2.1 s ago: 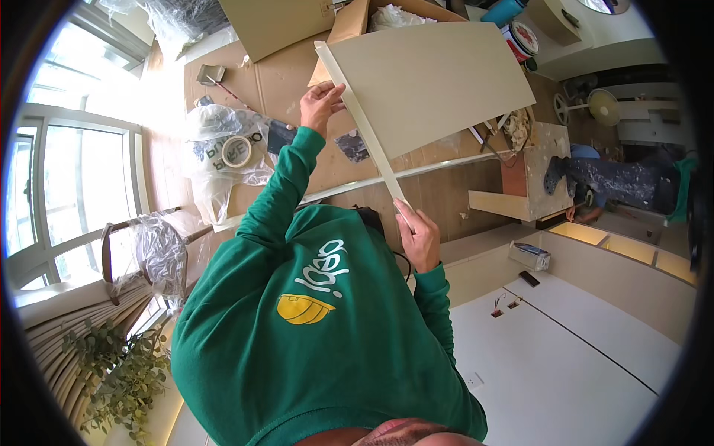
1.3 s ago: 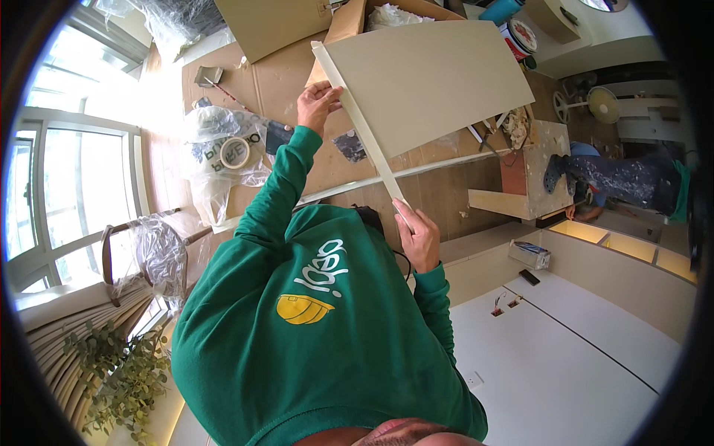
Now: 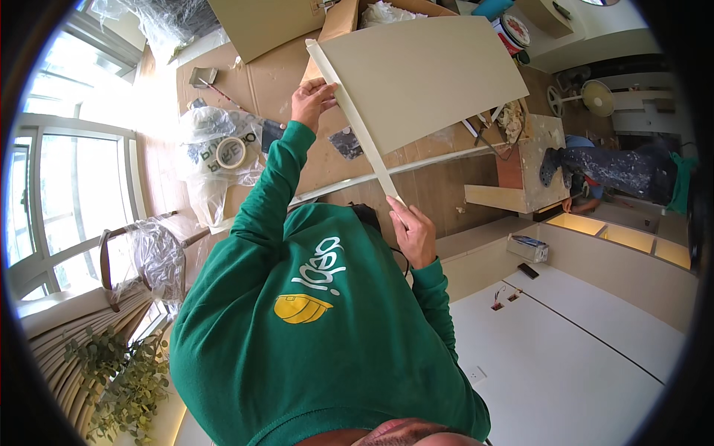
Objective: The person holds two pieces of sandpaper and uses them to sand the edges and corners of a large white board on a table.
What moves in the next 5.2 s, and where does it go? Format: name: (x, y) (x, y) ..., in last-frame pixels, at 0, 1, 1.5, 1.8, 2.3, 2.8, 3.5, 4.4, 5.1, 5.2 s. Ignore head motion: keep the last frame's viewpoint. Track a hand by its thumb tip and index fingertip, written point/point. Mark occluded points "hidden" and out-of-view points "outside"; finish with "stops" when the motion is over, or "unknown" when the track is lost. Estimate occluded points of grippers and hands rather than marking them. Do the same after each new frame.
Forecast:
roll of masking tape: hidden (398, 214) (390, 202) (379, 185) (371, 179) (372, 191) (404, 151) (398, 153) stops
left hand: (332, 84)/(329, 81) (358, 121)/(351, 111) (376, 155)/(375, 152) (371, 151)/(369, 147) (371, 152)/(367, 147) (370, 148)/(364, 145) (304, 41)/(306, 46) (366, 189)/(363, 189) (483, 158)/(479, 156) (501, 153)/(497, 151)
right hand: (396, 213)/(393, 197) (394, 211)/(391, 194) (386, 203)/(394, 182) (377, 186)/(380, 165) (374, 161)/(377, 164) (383, 183)/(387, 174) (387, 145)/(386, 129) (434, 197)/(441, 184) (479, 229)/(478, 229) (490, 226)/(489, 226)

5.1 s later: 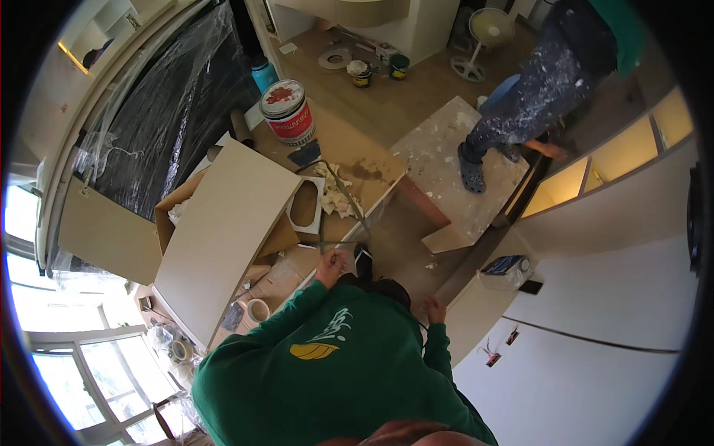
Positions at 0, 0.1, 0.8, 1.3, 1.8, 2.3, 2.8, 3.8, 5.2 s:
dark blue scraper blade with teal putty: (192, 337) (192, 337) (192, 337) (192, 337) (192, 337) (192, 337) (192, 337) (197, 345) (225, 338)
gray speckled scraper blade: (233, 317) (233, 317) (233, 317) (233, 317) (233, 317) (233, 317) (233, 317) (233, 317) (249, 344)
left hand: (343, 258)/(343, 255) (357, 238)/(358, 236) (313, 264)/(315, 266) (397, 348)/(402, 347) (300, 362)/(304, 363) (220, 333)/(215, 339) (211, 334)/(195, 340) (193, 346)/(196, 346) (230, 357)/(223, 342)
right hand: (427, 298)/(428, 296) (437, 288)/(438, 286) (351, 162)/(349, 161) (339, 147)/(339, 149) (373, 138)/(375, 138) (346, 136)/(351, 137) (382, 139)/(388, 135) (251, 346)/(246, 333) (249, 335)/(254, 330)

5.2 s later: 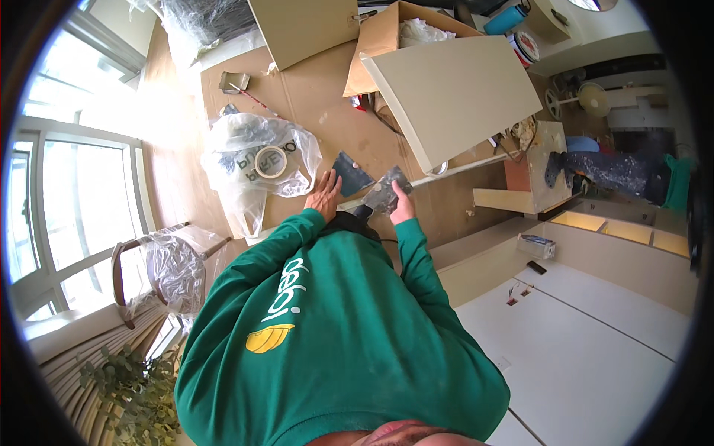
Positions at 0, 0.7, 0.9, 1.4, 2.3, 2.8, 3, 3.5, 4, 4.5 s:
gray speckled scraper blade: (386, 192) (366, 185) (367, 182) (372, 185) (360, 194) (364, 191) (376, 194) (375, 192) (377, 184) (360, 183)
left hand: (332, 200)/(340, 177) (329, 200)/(341, 179) (328, 200)/(341, 179) (329, 204)/(344, 185) (323, 200)/(343, 180) (323, 199)/(342, 180) (340, 189)/(336, 161) (349, 190)/(334, 174) (347, 179)/(336, 172) (332, 166)/(330, 167)
right hand: (394, 182)/(392, 179) (367, 174)/(380, 172) (367, 174)/(380, 170) (367, 176)/(381, 170) (364, 182)/(368, 183) (371, 180)/(368, 181) (382, 183)/(383, 180) (372, 184)/(381, 172) (374, 178)/(385, 171) (363, 189)/(361, 183)

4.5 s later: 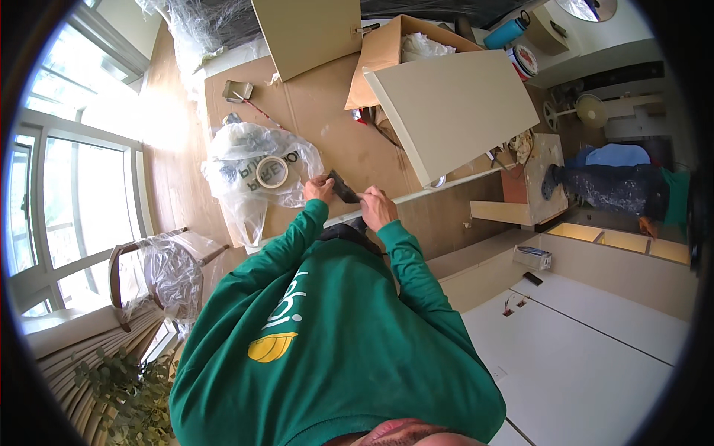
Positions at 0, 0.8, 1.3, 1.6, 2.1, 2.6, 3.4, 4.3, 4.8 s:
dark blue scraper blade with teal putty: (340, 187) (340, 186) (339, 186) (341, 190) (341, 196) (340, 199) (339, 193) (347, 201) (343, 197)
gray speckled scraper blade: (359, 195) (348, 188) (348, 188) (350, 189) (346, 194) (345, 196) (346, 193) (365, 204) (354, 216)
left hand: (332, 177)/(330, 178) (345, 193)/(340, 200) (341, 195)/(337, 203) (345, 193)/(339, 202) (338, 189)/(337, 194) (339, 191)/(339, 198) stops
right hand: (362, 201)/(360, 195) (348, 199)/(349, 198) (346, 200)/(348, 199) (354, 196)/(354, 194) (352, 202)/(350, 198) (351, 204)/(349, 200) (344, 205)/(347, 201) (361, 194)/(370, 196) (355, 202)/(354, 201)

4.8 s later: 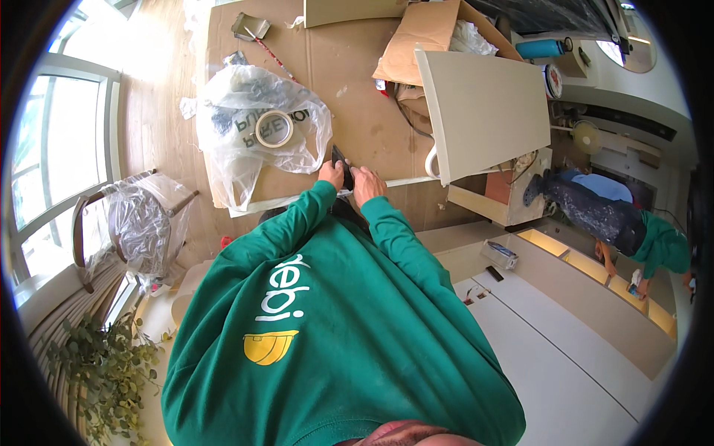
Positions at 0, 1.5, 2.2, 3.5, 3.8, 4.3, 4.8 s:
gray speckled scraper blade: (351, 190) (349, 169) (357, 168) hidden hidden (360, 166) (357, 166)

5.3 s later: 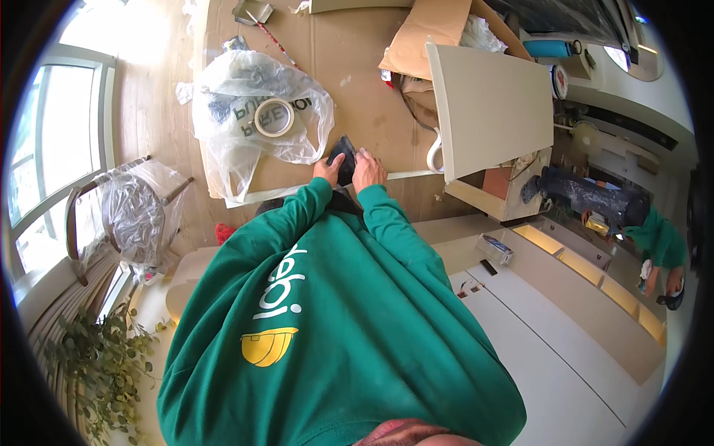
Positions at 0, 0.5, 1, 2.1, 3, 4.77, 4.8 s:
dark blue scraper blade with teal putty: (343, 159) (343, 160) (337, 158) (335, 153) (334, 155) (336, 146) (335, 146)
gray speckled scraper blade: (360, 155) (375, 162) (372, 176) (351, 156) (348, 153) (334, 165) (332, 165)
left hand: (343, 154)/(340, 160) (339, 152)/(326, 151) (327, 166)/(316, 140) (324, 174)/(327, 149) (316, 171)/(328, 149) (328, 206)/(336, 189) (330, 208)/(337, 191)
right hand: (357, 159)/(359, 153) (374, 154)/(374, 150) (374, 168)/(376, 161) (351, 148)/(366, 140) (348, 139)/(364, 130) (348, 151)/(356, 150) (344, 153)/(355, 153)

